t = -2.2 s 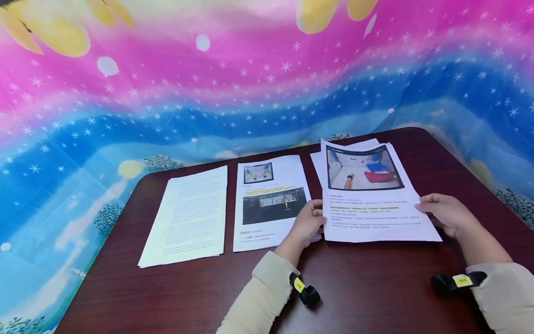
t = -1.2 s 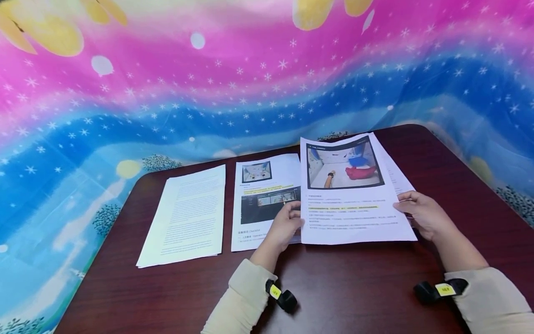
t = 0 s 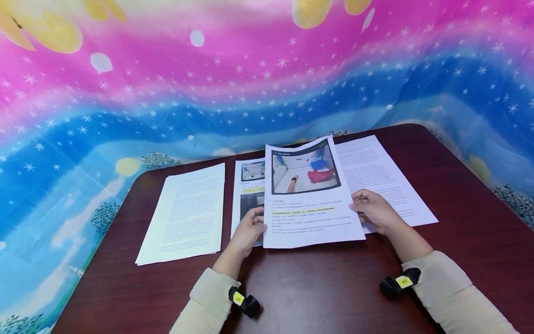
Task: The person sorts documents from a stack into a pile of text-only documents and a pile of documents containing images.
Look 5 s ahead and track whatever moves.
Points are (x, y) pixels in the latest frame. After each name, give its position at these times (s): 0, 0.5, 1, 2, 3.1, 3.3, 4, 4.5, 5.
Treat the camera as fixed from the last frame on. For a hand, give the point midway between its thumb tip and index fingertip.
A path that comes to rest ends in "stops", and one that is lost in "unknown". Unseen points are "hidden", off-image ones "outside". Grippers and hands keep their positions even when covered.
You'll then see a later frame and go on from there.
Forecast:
printed sheet with color photo and highlighted text: (308, 195) (293, 197) (281, 197) (271, 198) stops
left hand: (268, 217) (255, 218) (244, 220) (234, 217) (232, 216) (240, 215) (273, 207) (295, 202) (317, 209)
right hand: (354, 204) (338, 206) (324, 204) (313, 205) (319, 203) (324, 203) (343, 199) (360, 198) (382, 195)

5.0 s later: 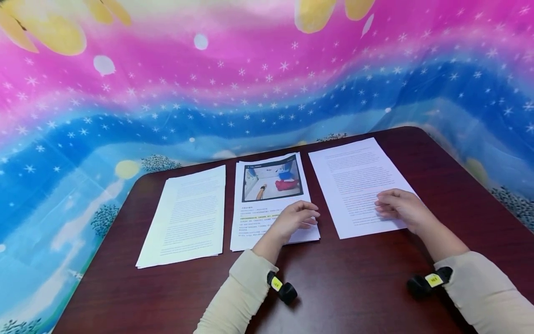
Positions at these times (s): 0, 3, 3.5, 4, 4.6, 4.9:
white text-only sheet: (369, 184) (373, 183) (372, 184) (368, 185) (357, 184) (345, 184)
left hand: (319, 210) (336, 211) (333, 208) (329, 206) (313, 208) (302, 210)

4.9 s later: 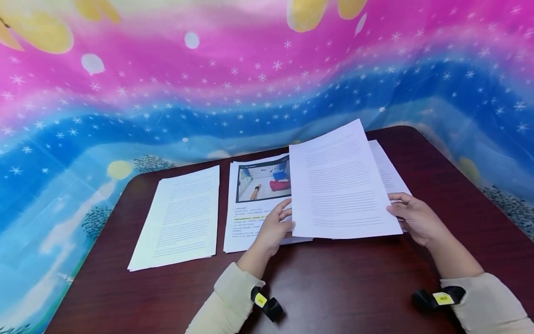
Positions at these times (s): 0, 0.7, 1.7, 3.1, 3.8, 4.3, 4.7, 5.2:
white text-only sheet: (339, 185) (313, 187) (283, 193) (230, 198) (204, 205) (194, 211) (188, 213) (183, 213)
left hand: (296, 211) (272, 218) (244, 226) (193, 233) (167, 235) (158, 243) (150, 244) (142, 245)
right hand: (387, 203) (360, 206) (328, 206) (270, 199) (242, 203) (231, 209) (228, 213) (221, 217)

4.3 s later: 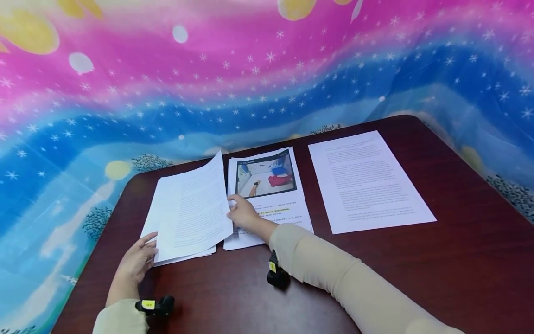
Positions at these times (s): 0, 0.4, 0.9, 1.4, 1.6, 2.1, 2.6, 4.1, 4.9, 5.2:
white text-only sheet: (192, 210) (186, 212) (181, 212) stops
left hand: (158, 243) (150, 243) (142, 245) (138, 246) (136, 244) (139, 235) (169, 218) (278, 199) (317, 204) (324, 204)
right hand: (229, 206) (226, 210) (220, 215) (219, 216) (219, 215) (224, 212) (240, 204) (311, 198) (362, 193) (378, 191)

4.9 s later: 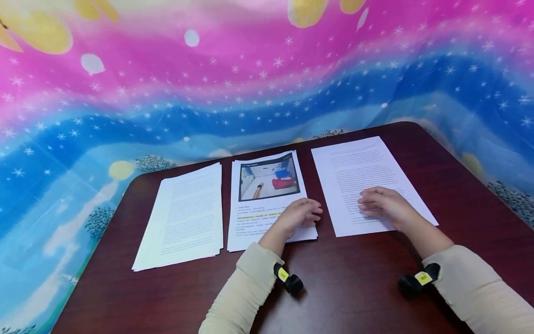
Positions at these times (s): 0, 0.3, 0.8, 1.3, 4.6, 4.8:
white text-only sheet: (370, 183) (370, 183) (370, 183) (369, 184) (348, 186) (339, 185)
left hand: (322, 206) (328, 206) (332, 206) (333, 207) (302, 202) (293, 203)
right hand: (366, 195) (381, 194) unknown

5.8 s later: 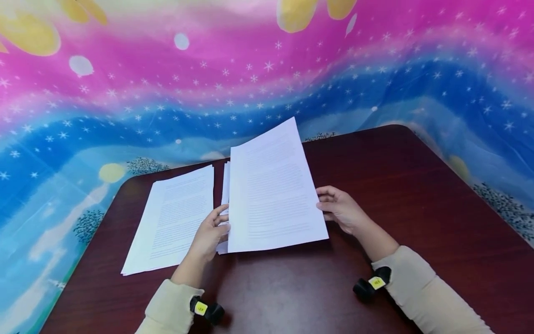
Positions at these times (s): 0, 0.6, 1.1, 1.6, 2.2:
white text-only sheet: (272, 191) (243, 201) (221, 204) (198, 213) (187, 217)
left hand: (231, 216) (204, 224) (182, 227) (161, 234) (153, 240)
right hand: (317, 200) (285, 203) (262, 205) (238, 211) (226, 218)

